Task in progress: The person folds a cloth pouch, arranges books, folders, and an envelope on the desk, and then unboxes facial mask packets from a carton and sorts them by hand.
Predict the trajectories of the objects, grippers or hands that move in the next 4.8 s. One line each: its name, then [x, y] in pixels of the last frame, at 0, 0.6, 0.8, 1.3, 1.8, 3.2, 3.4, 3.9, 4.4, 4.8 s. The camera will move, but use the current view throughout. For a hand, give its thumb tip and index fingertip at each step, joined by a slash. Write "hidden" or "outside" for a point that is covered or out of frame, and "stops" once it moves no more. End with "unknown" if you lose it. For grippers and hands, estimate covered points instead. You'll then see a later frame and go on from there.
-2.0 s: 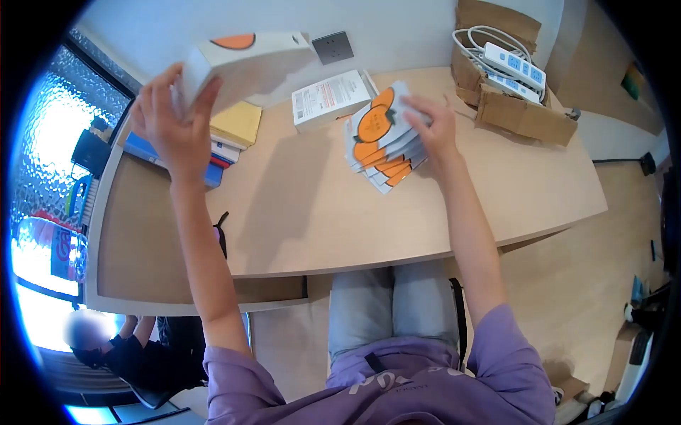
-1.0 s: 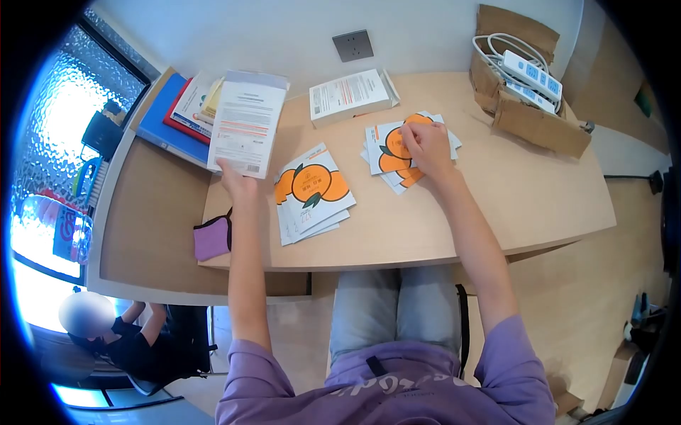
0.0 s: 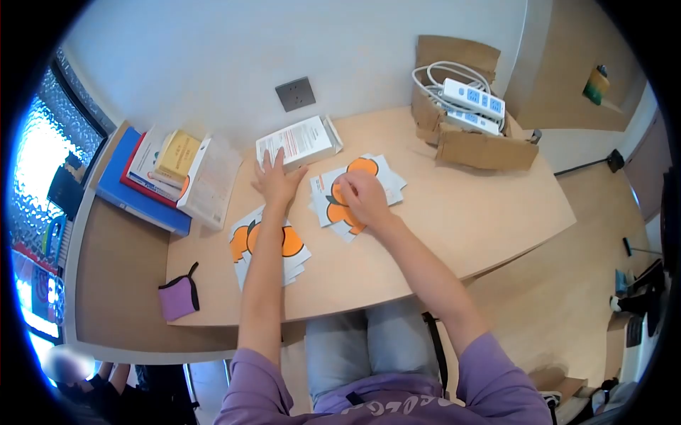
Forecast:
white facial mask box with orange print: [298, 143] [305, 153] [305, 148] [278, 130] [286, 112] [236, 158] stops
bunch of white and orange mask packets: hidden hidden hidden hidden [373, 143] [342, 136] [321, 139] [303, 156] [299, 163] [299, 163]
single orange-print mask packet: hidden hidden hidden hidden hidden hidden hidden [316, 144] [363, 156] [363, 156]
left hand: [303, 171]/[279, 149] [283, 164]/[257, 158] [269, 158]/[250, 154] [262, 149]/[252, 115] [242, 153]/[222, 109] [217, 154]/[198, 129] [276, 154]/[261, 122] [298, 178]/[292, 176] [176, 271]/[201, 263] [321, 386]/[338, 378]
right hand: [342, 182]/[343, 187] [351, 173]/[355, 152] [355, 169]/[359, 152] [354, 165]/[353, 148] [374, 161]/[374, 154] [367, 156]/[359, 139] [354, 164]/[342, 146] [335, 177]/[316, 161] [350, 169]/[351, 146] [329, 190]/[328, 189]

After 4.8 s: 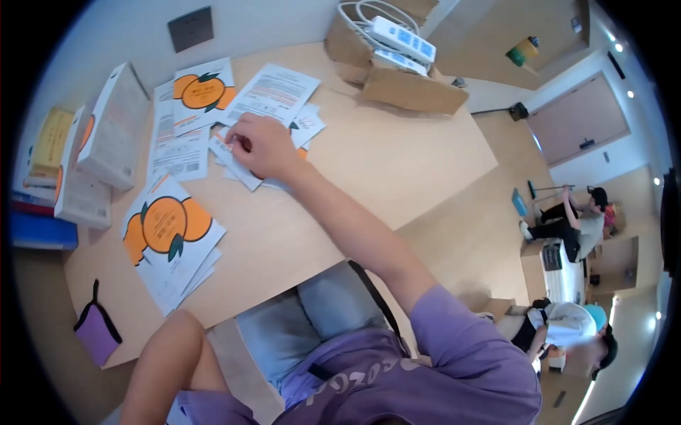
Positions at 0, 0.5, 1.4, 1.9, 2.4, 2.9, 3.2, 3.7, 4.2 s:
stack of orange-print mask packets: [170, 236] [170, 236] [170, 236] [170, 236] [170, 236] [170, 236] [176, 253] [186, 239] [184, 246]
left hand: [341, 410]/[347, 389] [332, 395]/[339, 379] [333, 390]/[341, 379] [340, 383]/[348, 374] [361, 415]/[365, 418] [201, 222]/[172, 177] [203, 282]/[176, 245] [179, 216]/[149, 206] [155, 252]/[133, 248]
right hand: [236, 143]/[234, 141] [234, 144]/[234, 144] [238, 141]/[234, 141] [236, 143]/[233, 141] [236, 141]/[235, 143] [238, 138]/[235, 136] [234, 143]/[231, 143] [222, 192]/[228, 189] [218, 235]/[204, 200]

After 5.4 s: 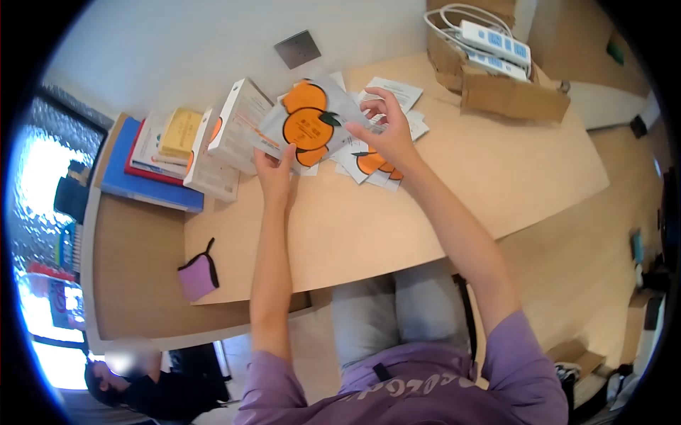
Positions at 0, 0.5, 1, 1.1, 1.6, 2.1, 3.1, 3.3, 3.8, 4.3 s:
stack of orange-print mask packets: [309, 125] [322, 139] [335, 149] [335, 143] [273, 132] [240, 144] [330, 149] [346, 162] [354, 168] [359, 169]
single orange-print mask packet: [392, 96] [392, 96] [392, 96] [392, 96] [392, 96] [369, 110] [382, 90] [368, 90] [378, 83] [370, 99]
left hand: [293, 143]/[270, 128] [300, 150]/[273, 133] [312, 162]/[296, 151] [317, 162]/[299, 147] [239, 154]/[250, 143] [225, 167]/[237, 151] [289, 161]/[289, 143] [313, 169]/[304, 143] [328, 180]/[314, 141] [333, 184]/[312, 139]
right hand: [348, 126]/[368, 91] [331, 146]/[346, 103] [348, 145]/[341, 127] [354, 146]/[347, 126] [374, 110]/[379, 98] [358, 137]/[365, 124] [411, 83]/[383, 87] [420, 82]/[391, 86] [422, 84]/[396, 78] [390, 104]/[385, 91]

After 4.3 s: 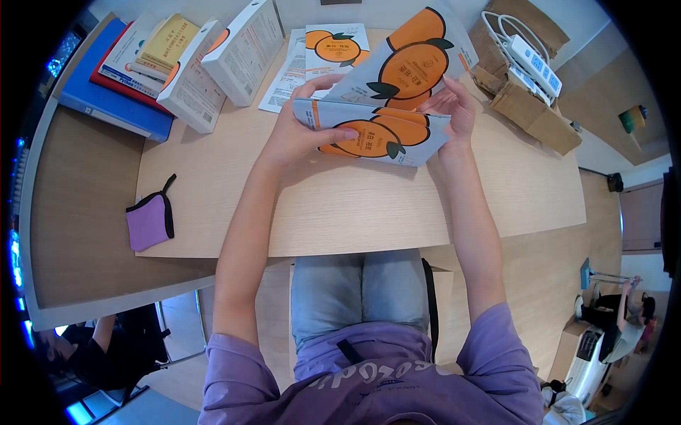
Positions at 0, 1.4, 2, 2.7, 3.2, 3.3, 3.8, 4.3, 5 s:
stack of orange-print mask packets: [369, 131] [372, 132] [372, 130] [379, 131] [379, 153] [378, 145] [360, 110] [368, 109] [361, 100]
single orange-print mask packet: [410, 64] [405, 54] [388, 65] [400, 106] hidden hidden hidden hidden hidden
single orange-print mask packet: hidden hidden hidden [392, 86] [391, 100] [393, 100] [385, 64] [381, 86] [362, 84]
left hand: [358, 139]/[343, 81] [355, 139]/[346, 105] [358, 148]/[322, 56] [364, 146]/[351, 96] [357, 161]/[358, 143] [357, 155]/[359, 129] [350, 118]/[324, 69] [350, 119]/[349, 104] [336, 118]/[344, 96]
right hand: [446, 79]/[440, 63] [398, 87]/[402, 77] [400, 85]/[413, 54] [468, 66]/[418, 60] [402, 102]/[429, 77] [408, 98]/[436, 75] [424, 78]/[420, 66] [452, 84]/[426, 76] [384, 93]/[403, 54]

